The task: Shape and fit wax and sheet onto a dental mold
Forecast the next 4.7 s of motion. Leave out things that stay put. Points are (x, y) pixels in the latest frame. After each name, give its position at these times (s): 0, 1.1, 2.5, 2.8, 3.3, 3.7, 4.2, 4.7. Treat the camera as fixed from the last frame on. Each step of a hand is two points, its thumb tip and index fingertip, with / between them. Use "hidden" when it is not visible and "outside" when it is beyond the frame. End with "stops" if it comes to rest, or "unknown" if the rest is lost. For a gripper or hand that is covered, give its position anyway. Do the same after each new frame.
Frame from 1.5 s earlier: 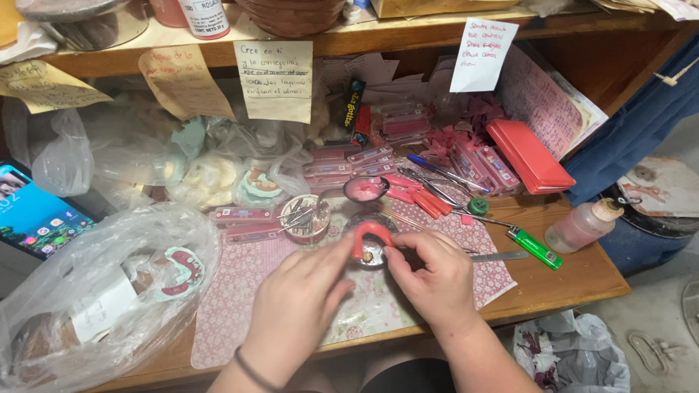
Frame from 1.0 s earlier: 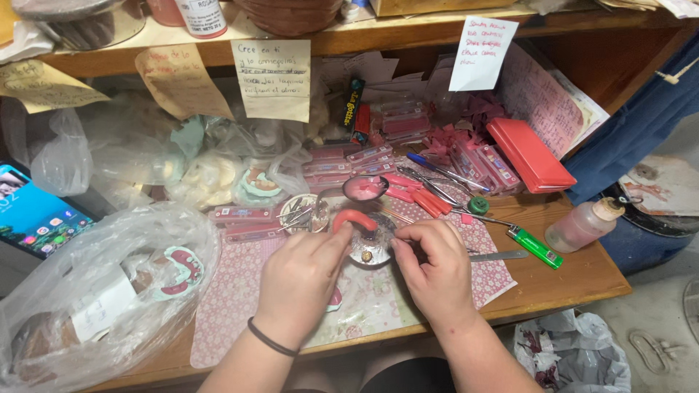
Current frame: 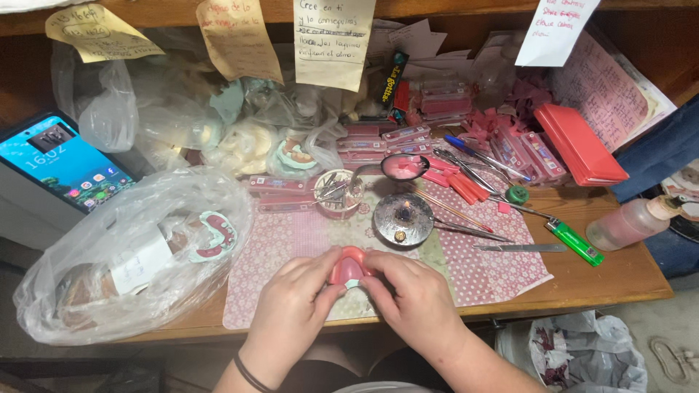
horseshoe-shaped red wax rim: (348, 258) (350, 256) (352, 265) (351, 265) (339, 267) (332, 270) stops
pale green dental mold with pink palate plate: (349, 274) (349, 274) (347, 277) (347, 277) (345, 274) (340, 275) (337, 275) (334, 273)
left hand: (344, 287)/(343, 249) (347, 289)/(337, 249) (349, 291)/(355, 249) (348, 293)/(356, 248) (354, 309)/(336, 248) (334, 299)/(327, 257) (334, 289)/(335, 270) (334, 291)/(333, 261)
right hand: (362, 279)/(364, 267) (365, 279)/(356, 261) (354, 267)/(368, 266) (359, 264)/(378, 273) (359, 275)/(367, 252) (360, 278)/(346, 264) (343, 284)/(345, 281) (330, 287)/(323, 273)

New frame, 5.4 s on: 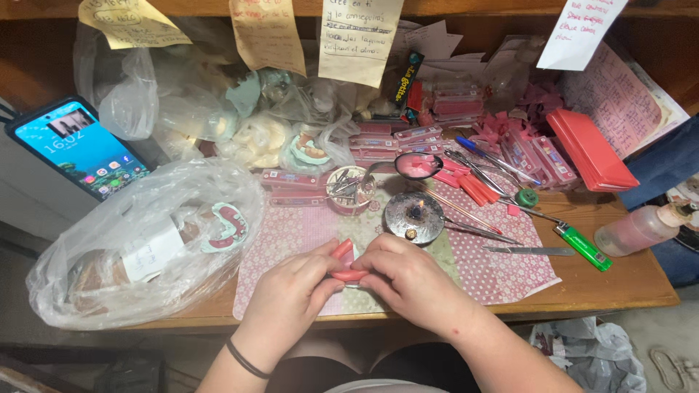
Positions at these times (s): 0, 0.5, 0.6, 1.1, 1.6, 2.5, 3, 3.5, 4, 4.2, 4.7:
horseshoe-shaped red wax rim: (344, 262) (341, 264) (342, 263) (294, 260) (188, 255) (322, 219) (317, 228) (315, 229) (314, 228) stops
pale green dental mold with pink palate plate: (348, 267) (351, 268) (351, 266) (304, 255) (198, 245) (323, 234) (320, 241) stops
pinkish squeeze-bottle torch: (640, 229) (640, 229) (640, 229) (640, 229) (640, 229) (554, 253) (372, 269) (377, 269) (378, 263) (371, 265) (381, 256)
left hand: (342, 283)/(344, 272) (345, 295)/(337, 224) (346, 292)/(342, 214) (322, 286)/(293, 237) (220, 286)/(177, 220) (325, 251)/(310, 218) (332, 260)/(307, 220) (323, 259)/(305, 221) (314, 261)/(307, 219) (311, 261)/(307, 220) (307, 260)/(306, 217)
right hand: (357, 278)/(355, 274) (363, 291)/(363, 246) (366, 288)/(368, 241) (377, 283)/(378, 231) outside/(226, 371) (520, 259)/(574, 236) (357, 294)/(379, 249) (362, 292)/(387, 250) (363, 283)/(384, 244) (358, 289)/(380, 245) (367, 280)/(391, 234)

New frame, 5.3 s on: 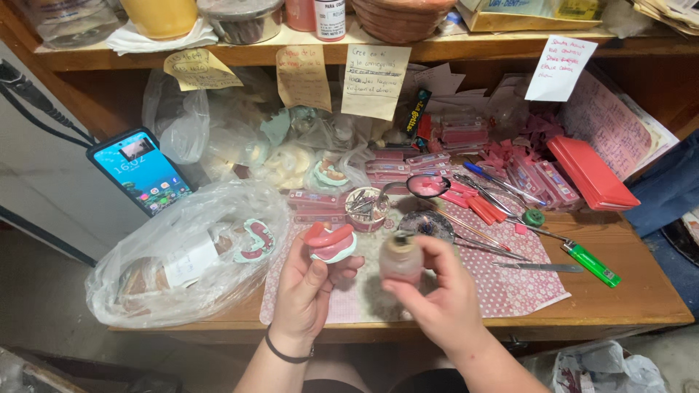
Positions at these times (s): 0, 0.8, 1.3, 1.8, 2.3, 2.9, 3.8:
pinkish squeeze-bottle torch: (401, 262) (377, 268) (402, 264) (360, 275) (364, 274) stops
left hand: (321, 262)/(324, 227) (322, 265)/(324, 230) (323, 264)/(322, 229) (350, 255)/(305, 228) (347, 252)/(306, 229) (346, 251)/(304, 233) (343, 251)/(302, 237)
right hand: (385, 285)/(408, 243) (363, 298)/(387, 249) (389, 292)/(419, 245) (349, 304)/(376, 253) (353, 299)/(377, 254) stops

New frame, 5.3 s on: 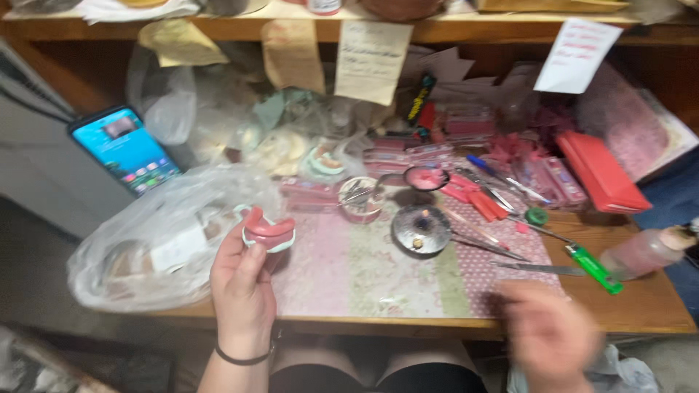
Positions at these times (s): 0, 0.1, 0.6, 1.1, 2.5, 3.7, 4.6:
horseshoe-shaped red wax rim: (268, 226) (260, 229) (197, 243) (306, 249) hidden (310, 260) (308, 260)
pale green dental mold with pink palate plate: (269, 238) (262, 241) (199, 254) (294, 239) (299, 243) (307, 246) (307, 245)
left hand: (263, 246)/(258, 213) (246, 250)/(248, 216) (178, 268)/(187, 221) (293, 262)/(291, 231) (282, 267)/(300, 263) (286, 269)/(307, 250) (285, 271)/(306, 247)
right hand: (529, 305)/(515, 291) (402, 327)/(404, 281) outside/(199, 357) (328, 243)/(320, 237) (341, 256)/(314, 256) (341, 245)/(313, 244) (342, 253)/(319, 252)

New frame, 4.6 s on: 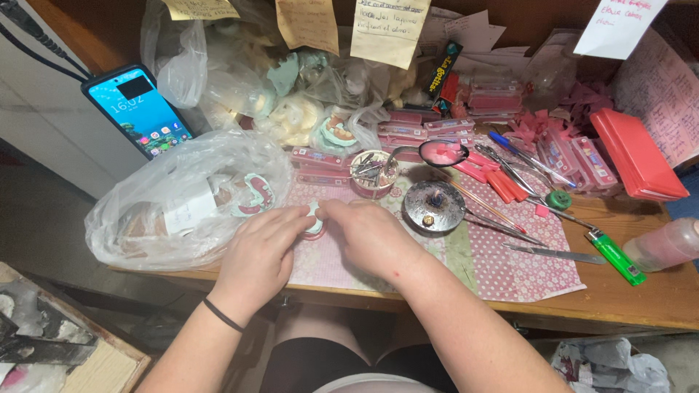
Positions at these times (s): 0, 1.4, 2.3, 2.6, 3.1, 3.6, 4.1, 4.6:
red wax stick: (500, 187) (500, 187) (500, 187) (500, 187) (500, 187) (504, 174) (508, 161) (524, 170)
left hand: (289, 243)/(311, 220) (284, 241)/(305, 231) (285, 242)/(305, 230) (283, 244)/(302, 232) (255, 266)/(276, 247) (277, 271)/(298, 264) (281, 266)/(305, 267) (291, 274)/(307, 269)
right hand: (346, 228)/(323, 225) (339, 228)/(316, 216) (340, 229)/(321, 223) (344, 237)/(324, 216) (545, 194)/(542, 190) (500, 179)/(509, 183) (505, 170)/(512, 171) (514, 175)/(519, 177)

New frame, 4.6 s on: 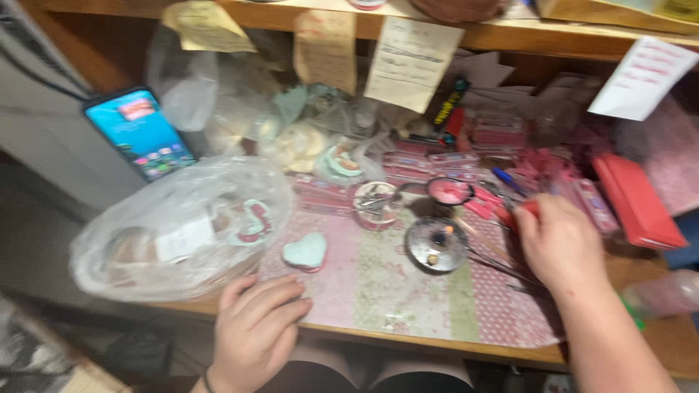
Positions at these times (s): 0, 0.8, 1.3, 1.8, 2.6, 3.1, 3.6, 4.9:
red wax stick: (529, 207) (521, 209) (526, 203) (548, 212) (481, 275) (471, 271) (470, 275) (377, 288)
pale green dental mold with dark pink arch: (253, 222) (253, 222) (253, 222) (253, 222) (239, 221) (232, 245) (383, 271) (379, 259)
left hand: (292, 313)/(308, 308) (294, 314)/(315, 312) (310, 315)/(326, 312) (243, 246)/(244, 225) (229, 243)/(238, 233) (219, 261)/(222, 247) (386, 305)/(385, 302) (372, 294)/(376, 284)
right hand: (519, 212)/(523, 215) (507, 211)/(523, 207) (517, 209)/(520, 195) (552, 221)/(535, 204) (496, 276)/(494, 272) (488, 282)/(487, 278) (487, 286)/(486, 277) (388, 294)/(380, 281)

